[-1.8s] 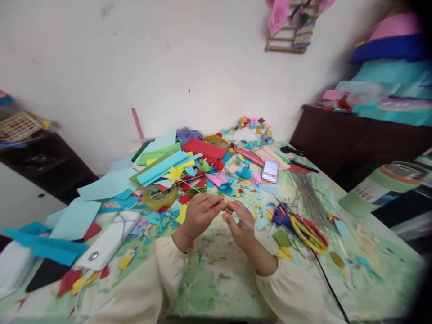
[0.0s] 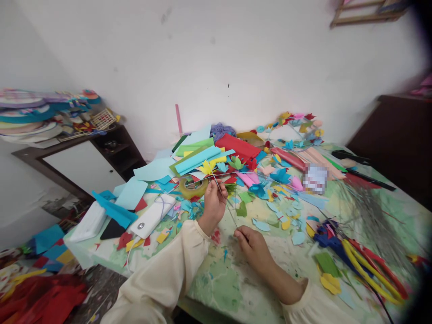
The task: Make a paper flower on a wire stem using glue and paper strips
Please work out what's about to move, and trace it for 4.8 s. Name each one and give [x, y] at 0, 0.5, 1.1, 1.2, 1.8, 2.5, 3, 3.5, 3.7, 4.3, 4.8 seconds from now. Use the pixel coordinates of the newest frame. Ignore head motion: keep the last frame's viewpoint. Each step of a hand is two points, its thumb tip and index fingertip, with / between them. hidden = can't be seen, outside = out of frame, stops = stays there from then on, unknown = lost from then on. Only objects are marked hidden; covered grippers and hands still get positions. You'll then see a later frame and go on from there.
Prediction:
thin wire stem: [225, 202] [225, 198] [226, 204] [205, 182] [177, 212] hidden hidden [247, 221] [250, 219] [246, 222] [234, 214]
light blue paper strip: hidden hidden hidden hidden hidden [243, 211] [257, 220] [259, 221] [258, 222] [260, 218] [265, 209]
left hand: [217, 180]/[220, 182] [223, 182]/[223, 185] [216, 177]/[212, 179] [189, 167]/[186, 170] [187, 183]/[186, 185] [246, 213]/[242, 215] [258, 226]/[254, 221] [253, 219]/[250, 220] [255, 219]/[254, 218] [256, 221]/[249, 224] [247, 211]/[240, 214]
right hand: [236, 231]/[239, 243] [234, 236]/[237, 248] [240, 230]/[239, 238] [241, 228]/[240, 235] [205, 215]/[207, 216] [243, 211]/[246, 216] [261, 213]/[260, 218] [267, 210]/[265, 214] [260, 213]/[260, 214] [271, 209]/[269, 213] [293, 209]/[291, 214]

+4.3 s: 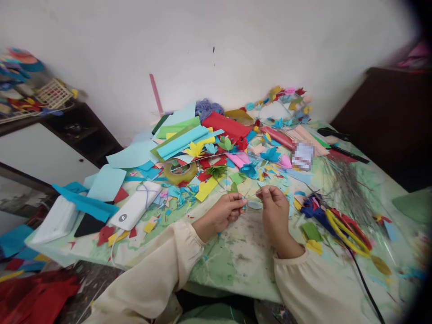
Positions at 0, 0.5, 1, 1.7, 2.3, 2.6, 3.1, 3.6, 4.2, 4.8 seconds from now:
thin wire stem: [239, 203] [227, 197] [223, 198] [241, 202] [242, 201] [242, 200] [242, 201] [242, 202] [244, 202] [223, 194]
light blue paper strip: [252, 198] [259, 188] [287, 190] [248, 198] [247, 201] [248, 203] [248, 203] [248, 203] [248, 202] [233, 161]
yellow and red scissors: [346, 230] [346, 230] [346, 230] [346, 230] [346, 230] [346, 230] [346, 230] [346, 230] [346, 230] [335, 214]
left hand: [249, 201]/[242, 205] [240, 192]/[233, 195] [234, 188]/[228, 193] [247, 200]/[251, 191] [246, 199]/[249, 196] [247, 201]/[249, 195] [247, 202]/[250, 196] [247, 200]/[248, 198] [248, 202]/[252, 194] [227, 188]/[228, 178]
right hand: [264, 188]/[262, 192] [288, 187]/[285, 191] [356, 188]/[353, 194] [245, 199]/[248, 205] [247, 199]/[247, 206] [252, 198]/[248, 201] [250, 198]/[247, 201] [251, 197]/[249, 202] [250, 198]/[246, 201] [325, 216]/[329, 207]

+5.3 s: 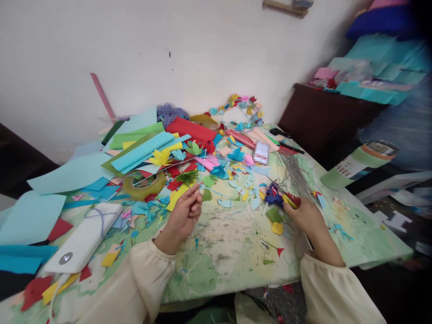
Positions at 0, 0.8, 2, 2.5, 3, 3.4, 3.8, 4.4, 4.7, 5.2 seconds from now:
thin wire stem: [197, 200] [193, 211] [202, 195] [201, 197] [201, 201] [203, 208] [208, 208] stops
light blue paper strip: [204, 169] [206, 160] [227, 227] [223, 223] [223, 224] [224, 223] stops
yellow and red scissors: [289, 201] [236, 196] [241, 201] stops
blue glue gun: [274, 195] [274, 195] [276, 196] [276, 195] [304, 187] [266, 202] [250, 208] [257, 204] [255, 204] [255, 197]
left hand: [201, 194]/[200, 185] [199, 196]/[200, 187] [208, 197]/[208, 190] [209, 198]/[210, 191] [210, 199]/[211, 194] [214, 202]/[216, 198] [218, 205]/[219, 201] stops
right hand: [285, 203]/[293, 202] [232, 199]/[236, 193] [278, 204]/[280, 197] [280, 201]/[281, 197] [296, 189]/[292, 190] [273, 202]/[258, 206] [260, 203]/[246, 216] [272, 195]/[257, 204] [267, 198]/[251, 205] [257, 201]/[252, 203]

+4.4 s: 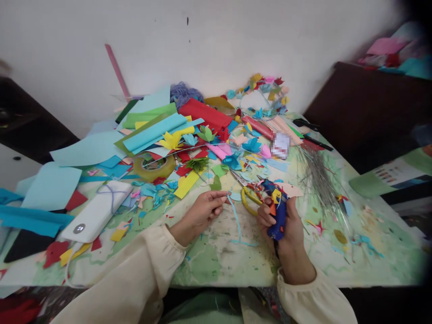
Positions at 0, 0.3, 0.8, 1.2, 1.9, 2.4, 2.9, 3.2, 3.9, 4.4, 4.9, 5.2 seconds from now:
blue glue gun: [275, 204] [272, 204] [273, 196] [276, 197] [280, 198] [335, 210] outside outside outside outside outside [418, 230]
right hand: [293, 195]/[273, 203] [286, 198]/[265, 202] [273, 199]/[267, 201] [272, 217]/[275, 204] [277, 216]/[278, 203] [323, 228]/[337, 223] outside outside unknown

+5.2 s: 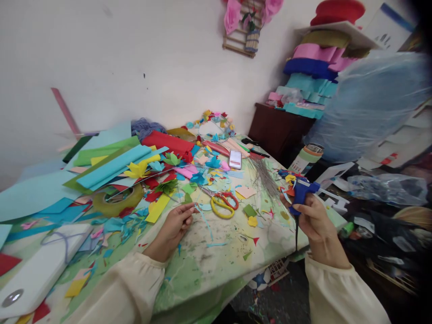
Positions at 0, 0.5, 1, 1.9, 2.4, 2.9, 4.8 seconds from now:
blue glue gun: [298, 190] [292, 190] [286, 190] [273, 187] [274, 189] [268, 186] [251, 196]
right hand: [293, 203]/[298, 192] [294, 204]/[299, 201] [286, 203]/[295, 204] [269, 200]/[272, 191] [269, 200]/[272, 191] [267, 198]/[264, 187] unknown

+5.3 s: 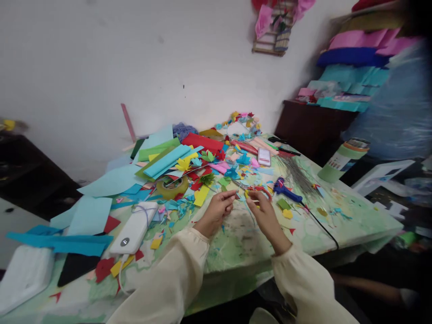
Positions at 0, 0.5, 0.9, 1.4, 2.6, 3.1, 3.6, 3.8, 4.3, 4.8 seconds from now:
thin wire stem: [228, 198] [201, 183] [199, 176] [200, 181] [206, 187] [207, 206] [207, 207] [207, 207] [208, 209] [208, 217]
light blue paper strip: [244, 200] [217, 181] [219, 189] [220, 203] [220, 221] [222, 247] [229, 248] stops
small green paper leaf: [224, 188] [224, 188] [224, 188] [224, 188] [224, 188] [224, 188] [224, 189] [222, 180] [223, 200] [222, 199]
left hand: [237, 197]/[238, 190] [211, 183]/[213, 178] [200, 183]/[201, 178] [201, 187]/[201, 182] [206, 191]/[207, 187] [209, 195]/[211, 189] [209, 196]/[211, 190] [207, 196]/[209, 188] [208, 198]/[214, 191] [220, 197]/[221, 196]
right hand: [248, 200]/[247, 197] [224, 184]/[224, 191] [238, 190]/[238, 196] [239, 213]/[239, 219] [240, 235]/[232, 233] [231, 200]/[229, 199] [226, 192]/[225, 192] [223, 183]/[222, 179] [223, 202]/[223, 197] [224, 199]/[227, 197]

